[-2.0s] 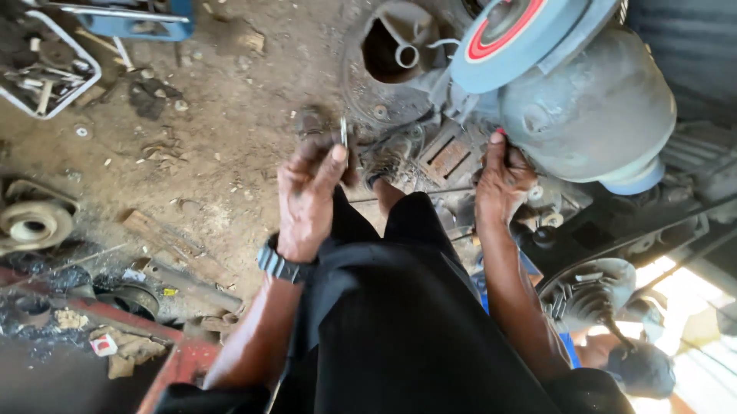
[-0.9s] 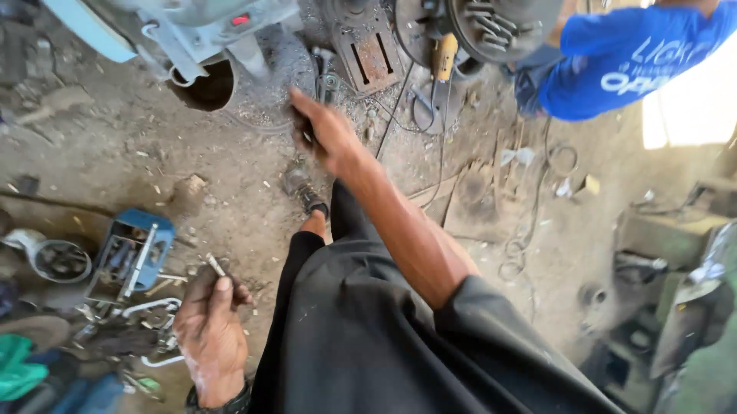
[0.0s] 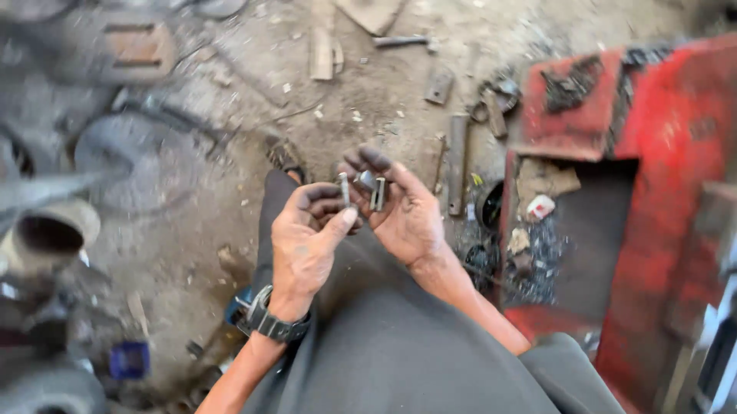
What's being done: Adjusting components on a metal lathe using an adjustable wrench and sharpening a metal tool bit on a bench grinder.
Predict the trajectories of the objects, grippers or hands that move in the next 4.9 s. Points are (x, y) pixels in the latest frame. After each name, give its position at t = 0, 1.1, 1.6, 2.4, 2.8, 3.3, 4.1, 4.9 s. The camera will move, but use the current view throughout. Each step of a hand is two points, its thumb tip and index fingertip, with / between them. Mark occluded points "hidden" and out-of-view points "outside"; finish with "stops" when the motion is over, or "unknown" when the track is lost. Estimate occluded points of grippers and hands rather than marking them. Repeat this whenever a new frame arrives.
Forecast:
short silver drill bit: (344, 190) (393, 240) (401, 176) outside outside outside hidden hidden
small U-shaped metal bracket: (378, 193) (389, 284) (400, 218) (680, 18) outside outside outside outside
left hand: (349, 210)/(333, 189) (380, 271)/(398, 264) (395, 225)/(396, 209) outside outside outside outside outside
right hand: (388, 166)/(363, 151) (370, 288)/(430, 256) (396, 233)/(406, 212) (697, 10)/(680, 1) outside outside outside outside

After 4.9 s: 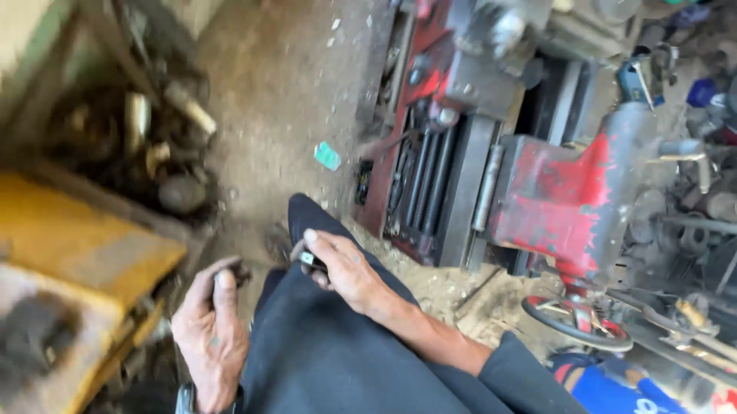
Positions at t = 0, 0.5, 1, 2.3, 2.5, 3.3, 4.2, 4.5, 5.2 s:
small U-shaped metal bracket: (311, 262) outside outside outside outside outside outside outside outside
left hand: (223, 266)/(239, 257) outside outside outside outside outside outside outside outside
right hand: (307, 229)/(293, 255) outside outside outside outside outside outside outside outside

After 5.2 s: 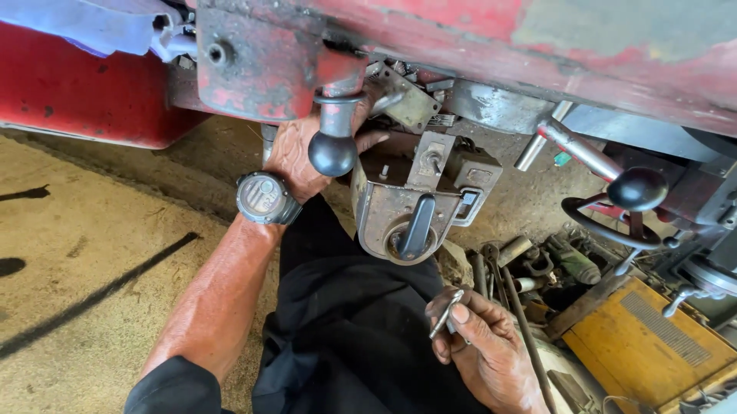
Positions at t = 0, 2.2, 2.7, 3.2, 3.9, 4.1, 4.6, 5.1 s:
short silver drill bit: (446, 314) (458, 304) (459, 305) (462, 294) (435, 266) (433, 265) (446, 258) (456, 261)
small U-shaped metal bracket: (456, 328) (468, 316) (471, 319) (472, 309) (447, 294) (443, 296) (447, 289) (449, 292)
thin dark drill bit: hidden hidden hidden hidden (325, 286) (369, 327) (459, 363) (465, 363)
left hand: (384, 138)/(380, 87) (342, 93)/(350, 94) (298, 93)/(313, 106) (353, 90)/(339, 110) (342, 298)/(325, 282) (374, 344)/(360, 308) (453, 398)/(452, 393) (459, 405)/(464, 396)
right hand: (458, 305)/(434, 309) (470, 298)/(449, 298) (472, 297)/(454, 302) (476, 291)/(462, 300) (451, 263)/(422, 261) (448, 264)/(419, 264) (460, 266)/(445, 254) (466, 270)/(454, 262)

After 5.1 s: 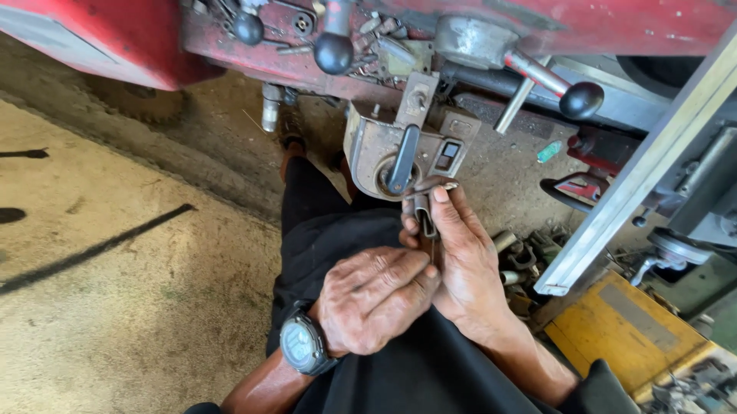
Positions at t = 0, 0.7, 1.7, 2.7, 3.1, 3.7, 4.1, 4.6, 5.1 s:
short silver drill bit: (431, 189) (458, 212) hidden (563, 311) (688, 367) outside outside outside outside
small U-shaped metal bracket: (425, 216) (461, 240) (392, 215) (548, 320) (609, 345) (675, 371) outside outside outside
left hand: (427, 285)/(431, 274) (320, 28)/(336, 44) (335, 230)/(333, 207) (556, 326)/(563, 311) (680, 379)/(684, 362) outside outside outside outside
right hand: (439, 195)/(429, 190) (468, 211)/(447, 212) (398, 181)/(395, 179) (564, 316)/(558, 306) (659, 343)/(654, 338) (690, 371)/(684, 354) outside outside outside

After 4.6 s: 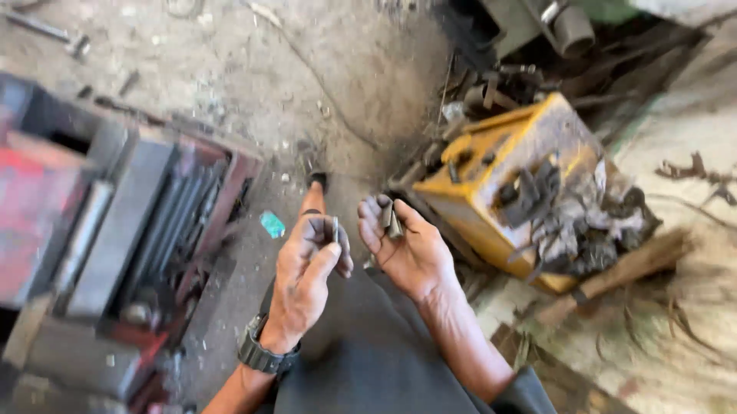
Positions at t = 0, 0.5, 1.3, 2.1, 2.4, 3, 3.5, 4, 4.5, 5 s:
short silver drill bit: (335, 230) outside outside outside outside outside hidden hidden hidden hidden
small U-shaped metal bracket: (390, 220) outside outside outside outside outside outside outside outside hidden
left hand: (340, 242)/(345, 234) outside outside outside outside outside outside outside (15, 104)/outside (70, 94)/(78, 85)
right hand: (395, 203)/(380, 197) outside outside outside outside outside outside outside (39, 124)/(55, 119) (80, 118)/(91, 123)

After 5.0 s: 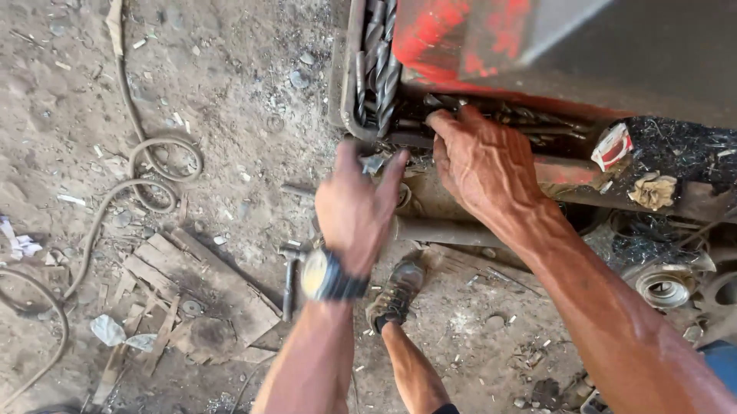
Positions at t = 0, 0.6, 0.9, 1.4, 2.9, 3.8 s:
large twist drill bit: (388, 80) (366, 26) (355, 46) (358, 65) hidden hidden
left hand: (396, 155)/(369, 158) (343, 35)/(326, 64) (320, 67)/(307, 95) (344, 93)/(328, 95) (396, 383)/(406, 385) outside
right hand: (437, 137)/(437, 125) (408, 144)/(382, 119) (471, 139)/(462, 131) (398, 141)/(396, 129) outside outside

